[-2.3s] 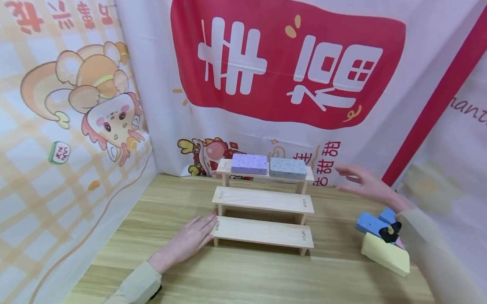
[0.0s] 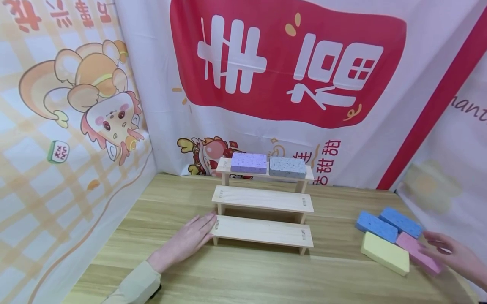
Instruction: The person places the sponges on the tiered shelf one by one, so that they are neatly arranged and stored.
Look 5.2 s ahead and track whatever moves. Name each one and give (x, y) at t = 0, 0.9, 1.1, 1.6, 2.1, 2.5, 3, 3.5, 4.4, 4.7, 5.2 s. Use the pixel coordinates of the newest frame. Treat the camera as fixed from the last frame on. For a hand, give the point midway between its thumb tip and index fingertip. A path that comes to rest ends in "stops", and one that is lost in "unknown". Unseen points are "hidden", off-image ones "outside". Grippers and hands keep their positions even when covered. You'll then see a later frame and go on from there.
pink sponge: (418, 253) (419, 252) (418, 253) (418, 251) (419, 249) (421, 246) (417, 237) (406, 228) (384, 220) (374, 218) (355, 214)
right hand: (417, 240) (422, 251) (422, 252) (420, 255) (422, 255) (427, 252) (423, 240) (412, 232) (385, 220) (375, 217) (356, 214)

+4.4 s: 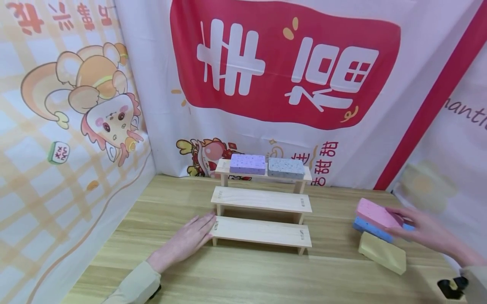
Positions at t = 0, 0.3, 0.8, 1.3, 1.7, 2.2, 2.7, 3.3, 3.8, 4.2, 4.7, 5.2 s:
pink sponge: (379, 216) (369, 214) (352, 210) (335, 208) (318, 205) (300, 203) (287, 201) (271, 198) (262, 198) (258, 197) (249, 195) (246, 194)
right hand: (381, 219) (372, 217) (354, 214) (336, 209) (318, 207) (300, 204) (288, 201) (273, 198) (263, 198) (259, 196) (251, 195) (248, 194)

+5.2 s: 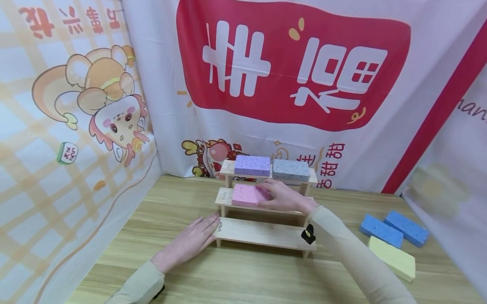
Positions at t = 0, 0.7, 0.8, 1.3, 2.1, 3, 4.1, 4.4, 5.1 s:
right hand: (252, 195) (250, 195) (250, 195) (250, 195) (262, 196) (280, 199) (325, 203) (337, 207) (370, 226)

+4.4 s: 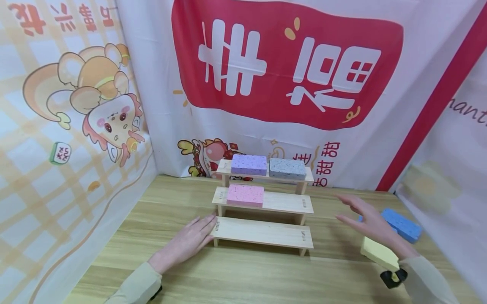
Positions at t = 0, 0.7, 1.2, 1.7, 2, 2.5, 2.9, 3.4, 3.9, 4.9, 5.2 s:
yellow sponge: (382, 254) (382, 254) (382, 254) (382, 254) (385, 253) (385, 254) (384, 249) (372, 234) (357, 221) (322, 204) (310, 201)
right hand: (332, 206) (365, 223) (379, 236) (387, 249) (388, 253) (388, 254) (387, 249) (375, 234) (360, 221) (324, 203) (312, 200)

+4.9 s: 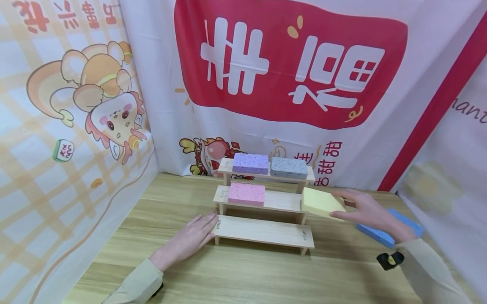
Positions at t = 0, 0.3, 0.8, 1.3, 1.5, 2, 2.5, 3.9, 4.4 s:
yellow sponge: (323, 203) (311, 201) (299, 198) (291, 198) (290, 197) (287, 197) stops
right hand: (325, 203) (313, 200) (302, 197) (294, 196) (292, 196) (289, 196) (288, 196) (291, 196) (310, 196)

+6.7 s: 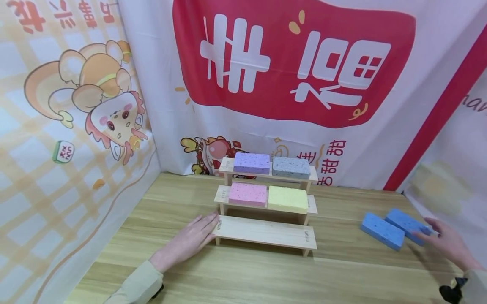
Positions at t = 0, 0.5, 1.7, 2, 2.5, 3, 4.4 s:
blue sponge: (408, 226) (407, 224) (412, 224) (412, 222) (406, 223) (396, 226) (351, 238)
right hand: (414, 223) (414, 226) (421, 232) (421, 230) (415, 229) (401, 229) (359, 238)

